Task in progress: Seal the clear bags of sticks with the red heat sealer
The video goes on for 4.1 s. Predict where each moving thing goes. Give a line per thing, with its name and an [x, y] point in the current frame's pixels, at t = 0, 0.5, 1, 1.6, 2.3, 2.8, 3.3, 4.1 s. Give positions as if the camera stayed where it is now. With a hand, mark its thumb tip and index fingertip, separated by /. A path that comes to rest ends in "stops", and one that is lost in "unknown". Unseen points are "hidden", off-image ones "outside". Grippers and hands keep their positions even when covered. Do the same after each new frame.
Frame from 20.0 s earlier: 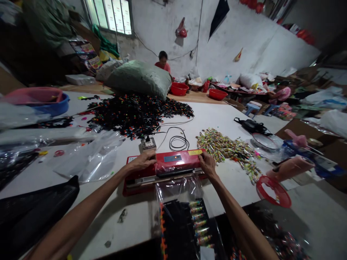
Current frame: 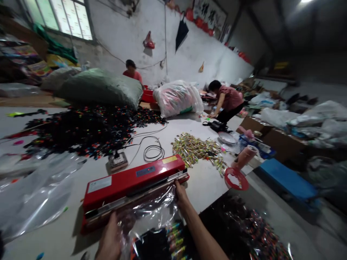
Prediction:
red heat sealer: [136, 188] [136, 188] [136, 188] [134, 181] [138, 178] [140, 184] [139, 181] [149, 179]
clear bag of black sticks: [155, 231] [156, 218] [153, 238] [158, 212] [158, 212] [142, 230] [145, 234] [136, 259]
right hand: [173, 179]/[173, 185] [167, 180]/[167, 183] [173, 192]/[177, 197] [172, 173]/[176, 173] [173, 165]/[172, 165] [158, 163]/[159, 161] [139, 194]/[146, 192] [138, 192]/[147, 192]

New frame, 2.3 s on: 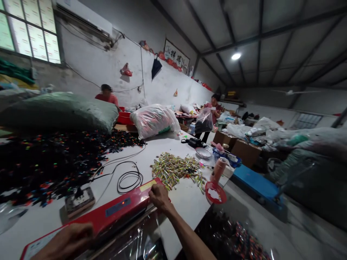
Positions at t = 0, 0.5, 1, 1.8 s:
red heat sealer: [106, 220] [108, 228] [107, 225] [121, 218]
clear bag of black sticks: [138, 247] outside outside outside
right hand: [151, 192]/[150, 193] [132, 194]/[134, 191] [106, 245]/[117, 239] [105, 241]/[119, 237]

